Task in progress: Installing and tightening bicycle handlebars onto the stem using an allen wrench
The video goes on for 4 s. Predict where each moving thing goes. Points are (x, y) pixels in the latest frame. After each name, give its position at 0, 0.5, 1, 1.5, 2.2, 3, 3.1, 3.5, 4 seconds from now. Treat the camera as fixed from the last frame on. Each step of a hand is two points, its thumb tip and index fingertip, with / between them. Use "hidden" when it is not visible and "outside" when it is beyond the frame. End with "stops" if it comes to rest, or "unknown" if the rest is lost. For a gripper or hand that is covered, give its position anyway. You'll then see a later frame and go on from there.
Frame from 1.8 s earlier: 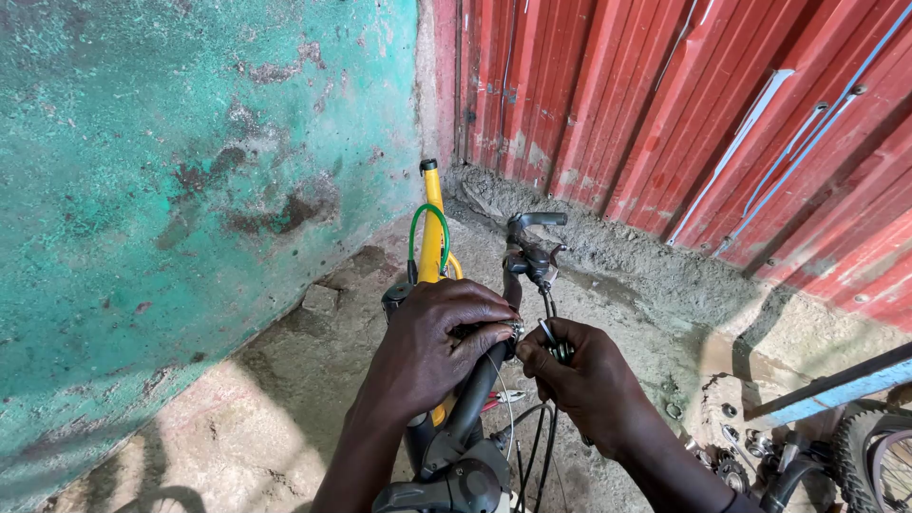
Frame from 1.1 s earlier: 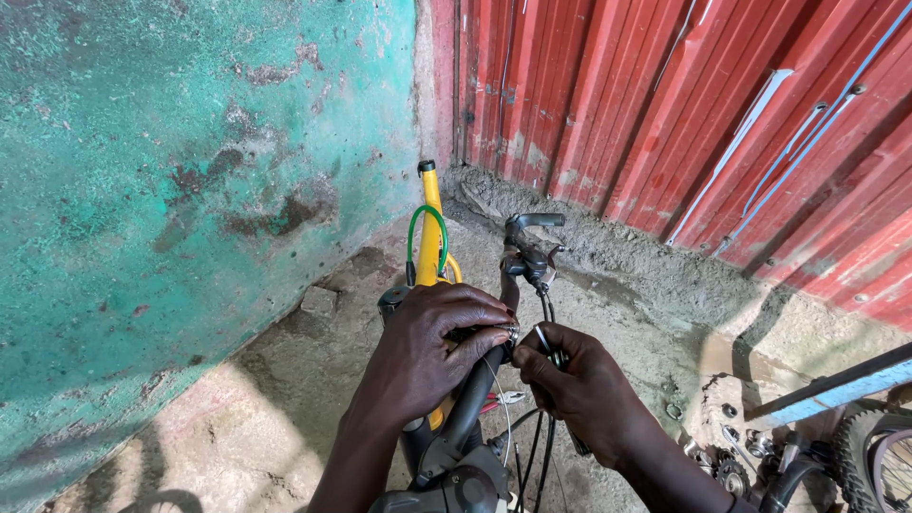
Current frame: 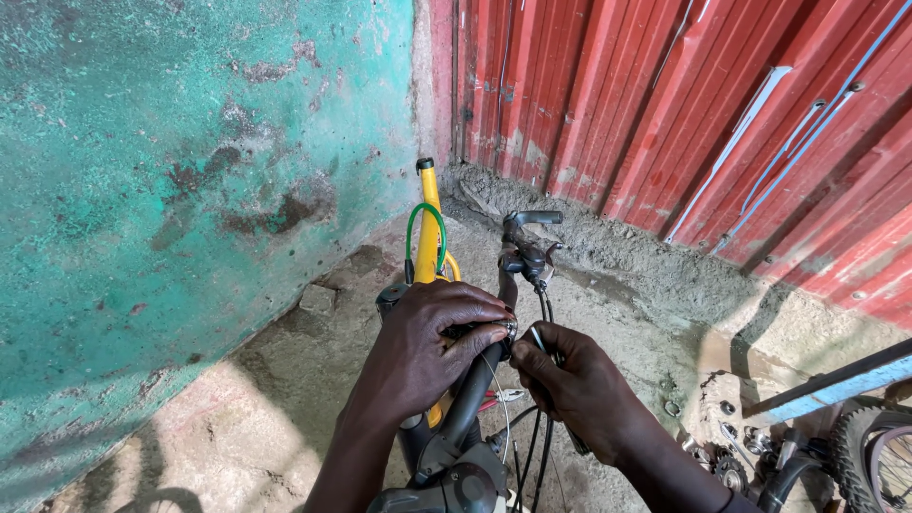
black stem faceplate: (507, 342) (510, 338) (507, 342) (512, 331) (527, 335) (508, 316) (508, 319) stops
allen wrench and spanner bunch: (547, 352) (547, 353) (558, 371) (549, 350) (565, 372) (553, 339) (555, 340) (547, 344) (543, 346)
silver stem bolts: (510, 328) (510, 324) (509, 326) (502, 316) (493, 307) stops
left hand: (508, 326)/(512, 320) (505, 322)/(512, 316) (503, 322)/(509, 320) (495, 313)/(501, 314) (489, 303)/(488, 313) (485, 302)/(483, 312) stops
right hand: (512, 346)/(527, 370) (512, 352)/(526, 372) (539, 351)/(534, 330) (501, 366)/(502, 309) (532, 311)/(548, 351) (512, 336)/(502, 293) (511, 337)/(501, 301) (511, 353)/(499, 301) (506, 354)/(492, 305)

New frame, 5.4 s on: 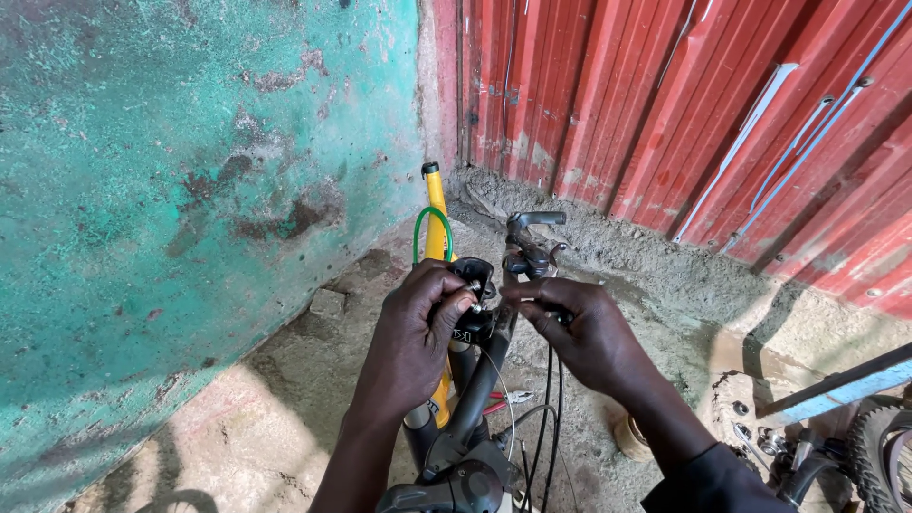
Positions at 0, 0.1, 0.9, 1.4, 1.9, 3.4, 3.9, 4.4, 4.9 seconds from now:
gray handlebar with levers and cables: (502, 333) (501, 332) (538, 344) (663, 321) (694, 305) (653, 312) (676, 314) (657, 318) (669, 309)
allen wrench and spanner bunch: (560, 315) (560, 316) hidden hidden hidden hidden hidden (707, 403) (682, 395)
silver stem bolts: (475, 296) (475, 298) (453, 296) (468, 299) stops
left hand: (465, 292)/(472, 301) (467, 294)/(469, 304) (447, 293)/(444, 309) (460, 295)/(456, 311) (460, 296)/(456, 314) (460, 296)/(458, 313) (460, 298)/(465, 308) stops
right hand: (520, 305)/(499, 283) (521, 315)/(500, 282) (550, 344)/(529, 329) (657, 316)/(650, 294) (685, 297)/(683, 273) (638, 300)/(661, 336) (658, 305)/(688, 336) (644, 307)/(654, 346) (674, 296)/(639, 322)

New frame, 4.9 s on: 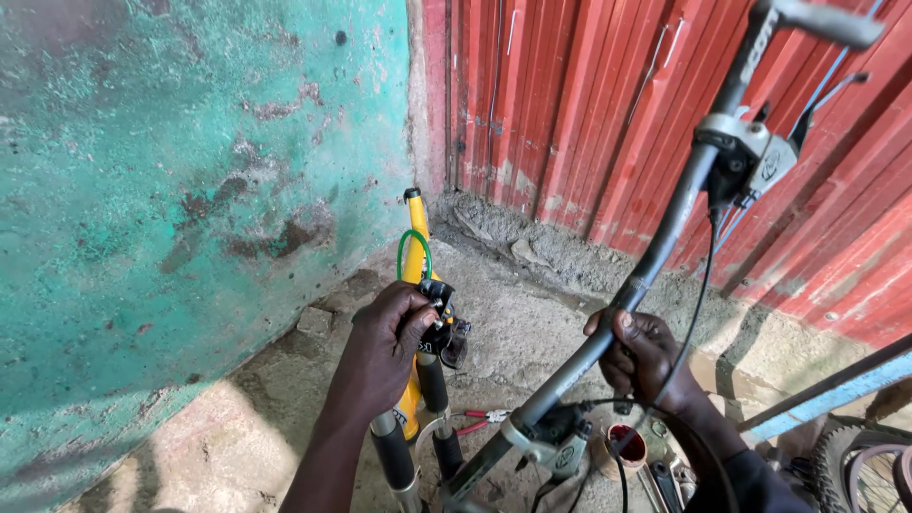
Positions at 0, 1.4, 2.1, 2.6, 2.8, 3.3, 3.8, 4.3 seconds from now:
gray handlebar with levers and cables: (613, 322) (472, 342) (467, 335) (463, 334) stops
allen wrench and spanner bunch: (623, 399) hidden (493, 336) (496, 340) (496, 337) (504, 348) (512, 359) (520, 370)
silver stem bolts: (436, 312) (444, 309) (447, 319) (446, 319) (444, 318) (439, 317) (455, 330) (458, 329)
left hand: (426, 308)/(432, 319) (435, 307)/(434, 321) (441, 315)/(438, 323) (439, 313)/(437, 325) (438, 314)/(438, 324) (434, 314)/(433, 326) (451, 326)/(454, 335) (452, 325)/(449, 333)
right hand: (616, 310)/(588, 334) (450, 339)/(485, 399) (455, 343)/(490, 358) (454, 346)/(475, 314) (453, 347)/(480, 288) (442, 365)/(444, 320) (445, 377)/(435, 330) (495, 352)/(475, 306)

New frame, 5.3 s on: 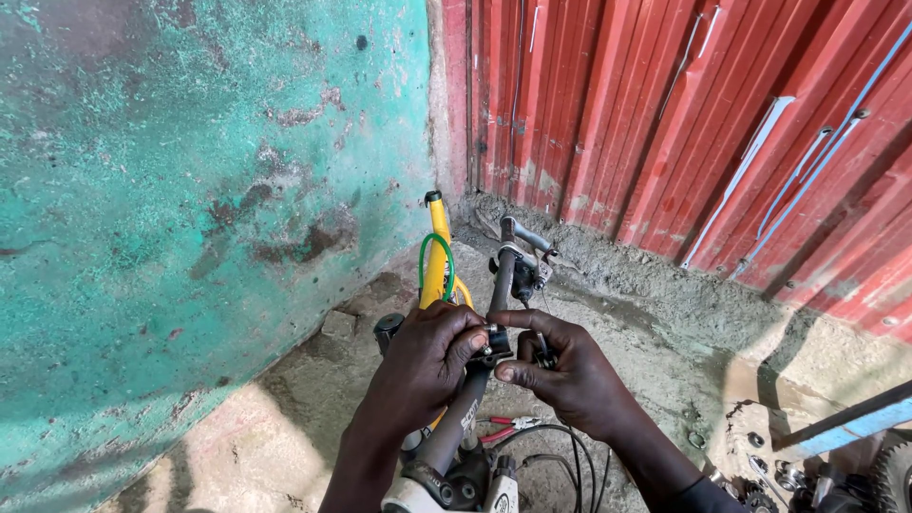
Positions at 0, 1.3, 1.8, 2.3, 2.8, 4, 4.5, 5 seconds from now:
black stem faceplate: (500, 343) (537, 333) (593, 329) (545, 311) (509, 345) (501, 341) (504, 336) (495, 342)
allen wrench and spanner bunch: (544, 355) (565, 377) (575, 384) (575, 366) (535, 360) (532, 358) (536, 348) (527, 348)
left hand: (481, 333)/(477, 343) (466, 322)/(493, 341) (466, 322)/(491, 343) (467, 323)/(495, 343) (471, 325)/(488, 342) (473, 331)/(477, 343) (477, 331)/(485, 346) (462, 321)/(473, 339)
right hand: (496, 369)/(490, 322) (551, 335)/(550, 338) (597, 331)/(565, 325) (565, 319)/(555, 323) (513, 356)/(517, 340) (500, 358)/(499, 321) (498, 354)/(499, 317) (490, 365)/(488, 320)

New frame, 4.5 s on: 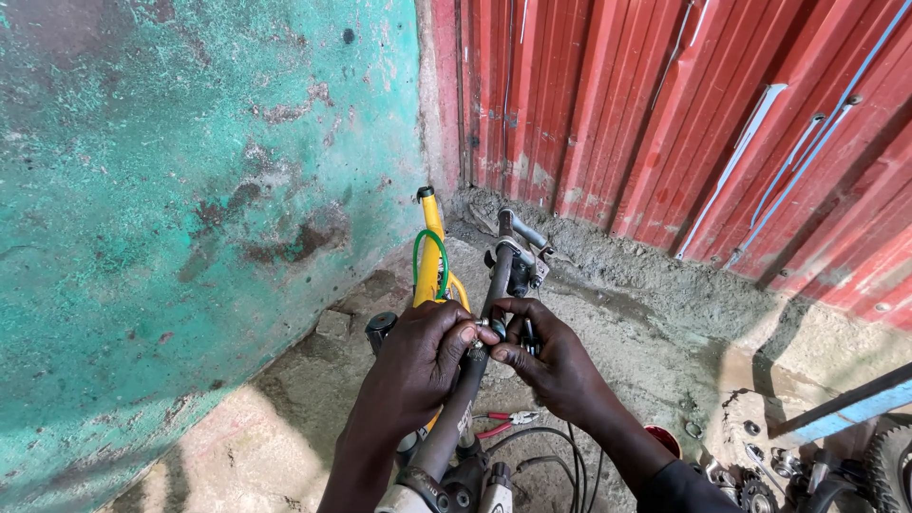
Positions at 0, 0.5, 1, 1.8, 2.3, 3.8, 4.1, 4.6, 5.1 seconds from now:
black stem faceplate: (497, 329) (489, 335) (482, 343) (486, 347) (486, 346) (488, 337) (489, 339) stops
allen wrench and spanner bunch: (530, 341) (521, 341) (511, 344) (512, 358) (508, 361) (516, 362) (510, 374) (525, 356) (527, 350)
silver stem bolts: (477, 332) (464, 323) (457, 325) (466, 327) (463, 322) (408, 312) (412, 305) (452, 330) (477, 342)
left hand: (469, 325)/(477, 340) (454, 315)/(466, 333) (447, 312)/(464, 329) (460, 315)/(466, 332) (458, 312)/(476, 324) (392, 304)/(410, 325) (396, 302)/(419, 324) (440, 320)/(466, 341) (468, 332)/(480, 360)
right hand: (492, 348)/(492, 310) (483, 360)/(481, 314) (478, 359)/(470, 323) (472, 377)/(465, 312) (465, 385)/(470, 301) (487, 359)/(475, 315) (488, 361)/(476, 315) (492, 360)/(478, 311) (497, 361)/(482, 298)

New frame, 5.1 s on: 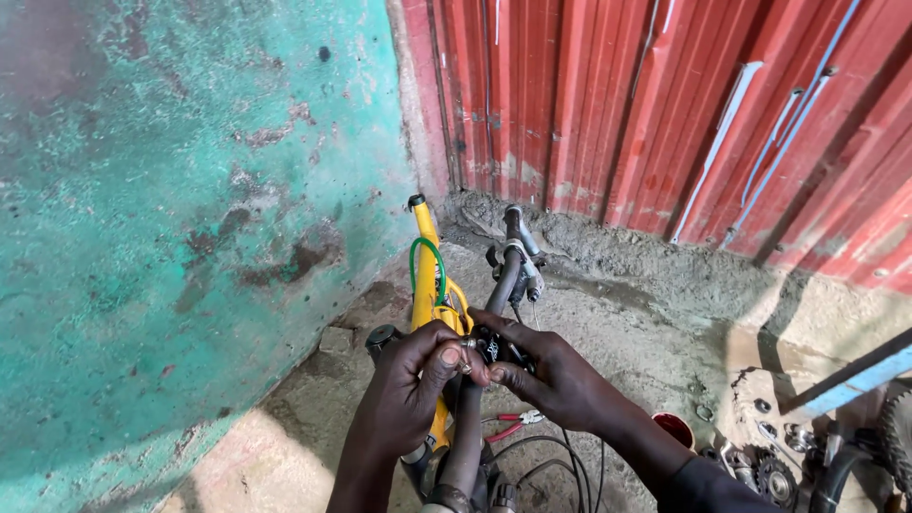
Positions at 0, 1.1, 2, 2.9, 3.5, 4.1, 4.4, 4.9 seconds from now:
black stem faceplate: (487, 348) (527, 330) (499, 351) (496, 353) (496, 349) (497, 353) (496, 349) hidden
allen wrench and spanner bunch: (520, 358) (562, 319) (528, 349) (522, 371) (529, 373) (531, 376) (537, 383) (540, 378)
silver stem bolts: (467, 355) (484, 357) (487, 357) (485, 354) (452, 313) (464, 321) (447, 313) (495, 348)
left hand: (456, 346)/(473, 373) (477, 350)/(484, 372) (482, 348)/(488, 370) (478, 348)/(485, 369) (442, 313)/(454, 334) (453, 318)/(461, 337) (434, 311)/(448, 328) (488, 336)/(505, 357)
right hand: (490, 372)/(471, 308) (542, 317)/(544, 329) (504, 340)/(503, 350) (493, 382)/(480, 322) (497, 383)/(482, 327) (498, 385)/(483, 328) (501, 378)/(477, 332) (503, 380)/(482, 339)

